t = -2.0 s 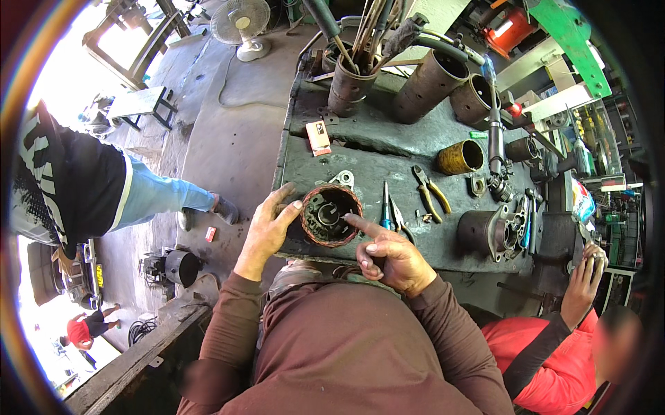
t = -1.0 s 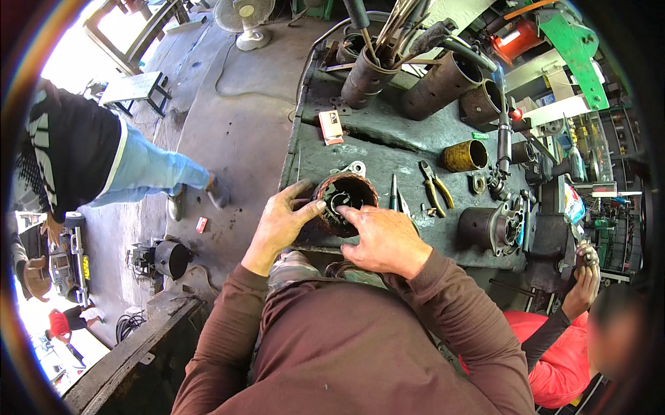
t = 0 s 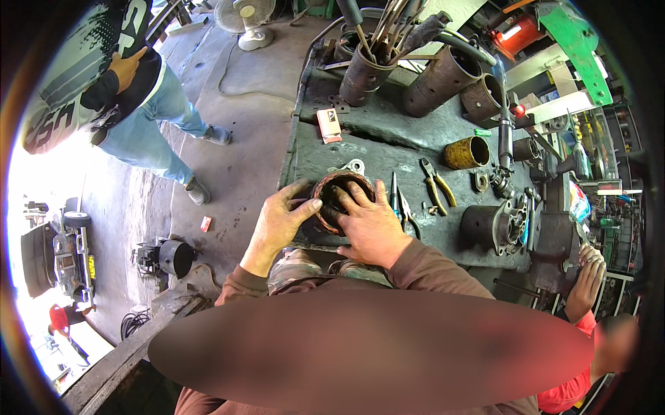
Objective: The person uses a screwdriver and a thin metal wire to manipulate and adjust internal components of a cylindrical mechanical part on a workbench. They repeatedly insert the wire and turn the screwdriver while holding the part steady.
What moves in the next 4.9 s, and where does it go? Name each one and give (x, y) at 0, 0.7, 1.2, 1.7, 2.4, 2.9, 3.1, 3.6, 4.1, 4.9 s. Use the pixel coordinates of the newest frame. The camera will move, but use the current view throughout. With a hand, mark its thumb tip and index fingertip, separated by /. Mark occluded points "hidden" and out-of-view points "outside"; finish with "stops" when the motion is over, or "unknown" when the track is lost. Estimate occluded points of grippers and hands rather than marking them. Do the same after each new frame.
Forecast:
round alternator housing with copper windings: (341, 197) (344, 201) (343, 200) (343, 201) (357, 210) (364, 211) stops
left hand: (319, 201)/(309, 183) (317, 203)/(302, 183) (313, 201)/(298, 182) (319, 203)/(302, 172) (338, 231)/(313, 182) (343, 232)/(319, 181) (343, 232)/(318, 179) (343, 233)/(316, 181) (344, 235)/(321, 182) (339, 231)/(323, 174)
right hand: (342, 247)/(340, 217) (392, 248)/(399, 209) (441, 246)/(407, 210) (364, 270)/(360, 221) (357, 266)/(351, 226) (356, 260)/(346, 220) (358, 265)/(353, 241) (358, 263)/(349, 222) (356, 267)/(351, 238) (433, 267)/(426, 265)

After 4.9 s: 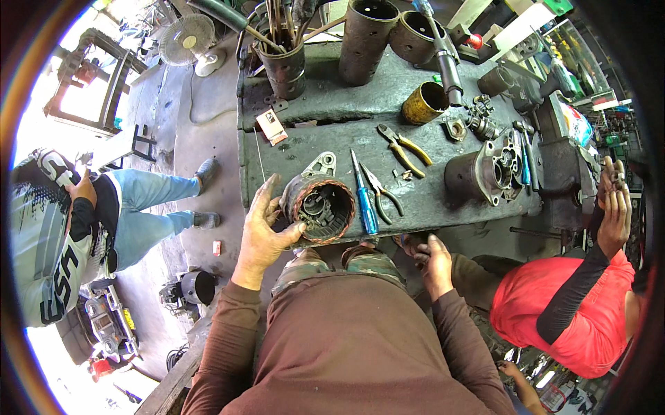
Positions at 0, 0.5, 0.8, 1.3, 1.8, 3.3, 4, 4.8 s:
round alternator housing with copper windings: (318, 205) (326, 204) (323, 201) (328, 200) (324, 201) (320, 104) (322, 105) (325, 105)
thin solder wire: (259, 154) (259, 154) (259, 154) (259, 154) hidden hidden hidden (277, 155)
left hand: (304, 227)/(275, 177) (307, 221)/(282, 170) (300, 212)/(280, 161) (306, 212)/(284, 160) (301, 205)/(284, 154) (300, 105)/(273, 90) (298, 119)/(282, 100) (262, 191)/(265, 182)
right hand: (431, 234)/(427, 233) (458, 232)/(431, 231) (450, 246)/(437, 246) (402, 239)/(406, 226) (375, 199)/(380, 185) (332, 119)/(334, 104) (329, 129)/(348, 108) (363, 189)/(361, 175)

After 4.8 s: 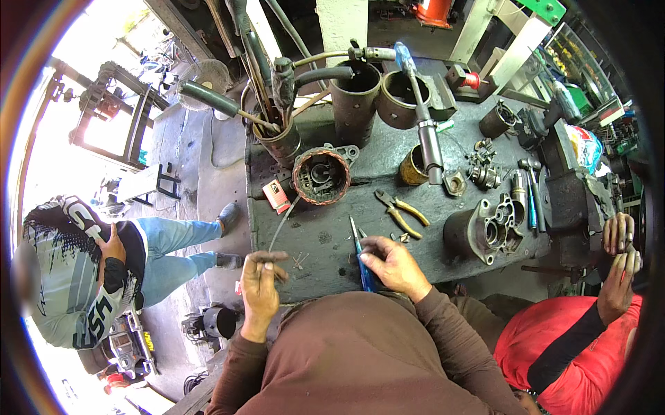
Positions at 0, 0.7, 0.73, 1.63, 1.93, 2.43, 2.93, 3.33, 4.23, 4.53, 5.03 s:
thin solder wire: (282, 225) (329, 280) (328, 280) (268, 241) (277, 229) (278, 215) (266, 219) (256, 223) (264, 232) (264, 227) (266, 213)
left hand: (268, 261)/(271, 252) (327, 303)/(325, 301) (325, 304)/(322, 302) (260, 269)/(267, 266) (265, 257)/(270, 254) (268, 241)/(269, 244) (246, 270)/(248, 275) (248, 252)/(250, 248) (257, 253)/(256, 251) (254, 256)/(254, 254) (246, 236)/(246, 232)
right hand: (360, 256)/(359, 240) (331, 266)/(332, 264) (330, 267)/(332, 265) (452, 286)/(440, 291) (464, 273)/(444, 273) (418, 206)/(420, 184) (303, 65)/(297, 55) (297, 75)/(293, 65) (297, 76)/(294, 66) (307, 27)/(304, 5) (442, 129)/(421, 144)

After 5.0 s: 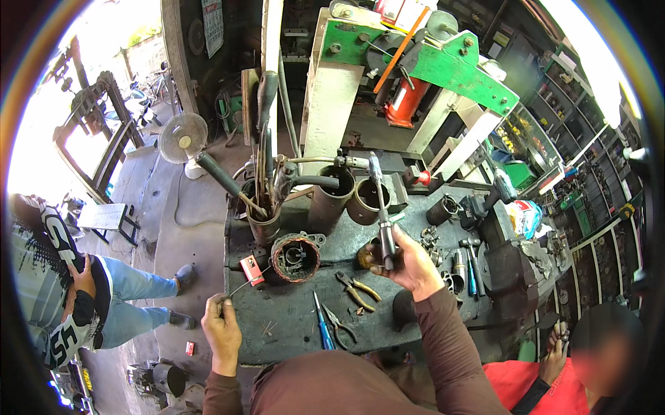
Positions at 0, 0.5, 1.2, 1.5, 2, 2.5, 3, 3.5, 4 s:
thin solder wire: (246, 283) (252, 293) (272, 288) (278, 286) (279, 278) hidden hidden hidden hidden
large soldering iron with black handle: (381, 211) (411, 225) (350, 259) (341, 258) (334, 259) stops
left hand: (226, 301)/(227, 297) (239, 317)/(237, 318) (266, 304)/(259, 309) (277, 299)/(272, 304) (282, 286)/(273, 289) stops
right hand: (397, 226)/(380, 237) (412, 264)/(416, 262) (390, 269)/(397, 252) (372, 267)/(379, 252) (361, 267)/(370, 253) (360, 267)/(367, 254) (359, 267)/(367, 255) (359, 271)/(366, 259) (360, 272)/(369, 262)

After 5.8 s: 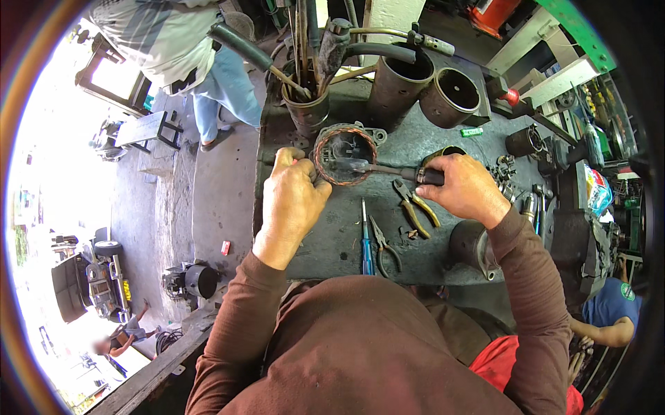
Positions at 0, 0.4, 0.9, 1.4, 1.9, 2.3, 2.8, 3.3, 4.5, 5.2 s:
large soldering iron with black handle: (395, 171) (400, 165) (409, 164) (421, 164) (425, 164) (427, 165) (429, 164) (428, 164) (430, 164) (465, 155)
left hand: (320, 183)/(309, 180) (325, 178)/(312, 172) (322, 172)/(310, 169) (322, 171)/(311, 165) (322, 168)/(313, 158) (321, 168)/(313, 158) (320, 168)/(311, 160) (321, 168)/(313, 158) (321, 167)/(309, 156) (257, 197)/(254, 197)
right hand: (421, 193)/(434, 179) (423, 187)/(433, 175) (423, 185)/(432, 172) (426, 185)/(434, 172) (422, 181)/(429, 168) (421, 178)/(430, 166) (422, 178)/(430, 167) (423, 179)/(431, 166) (423, 179)/(429, 167) (472, 205)/(481, 182)

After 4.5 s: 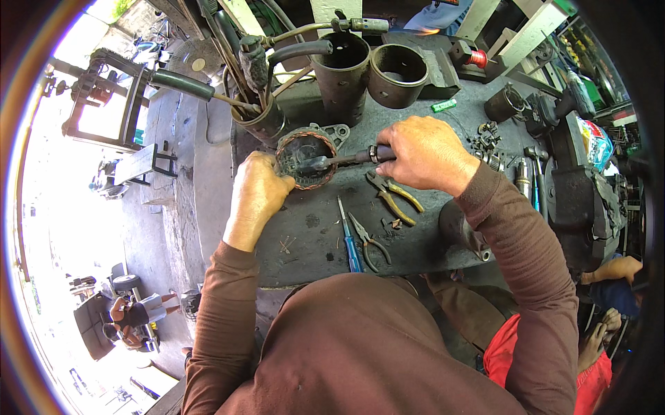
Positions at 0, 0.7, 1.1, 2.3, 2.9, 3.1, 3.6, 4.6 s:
thin solder wire: hidden (245, 201) (220, 208) (245, 207) (248, 211) (248, 216) (243, 204) (258, 199)
large soldering iron with black handle: (351, 159) (362, 142) (408, 153) (299, 74) stops
left hand: (288, 179)/(275, 170) (230, 219)/(229, 219) (217, 236)/(220, 236) (238, 231)/(240, 233) (239, 234)/(240, 234) (238, 240)/(240, 240) (233, 230)/(236, 230) (247, 218)/(247, 219)
right hand: (388, 170)/(394, 156) (445, 187)/(451, 160) (473, 220)/(486, 197) (439, 114)/(459, 100) (284, 51)/(275, 33) (285, 37)/(277, 36) (292, 39)/(272, 38) (380, 227)/(383, 206)

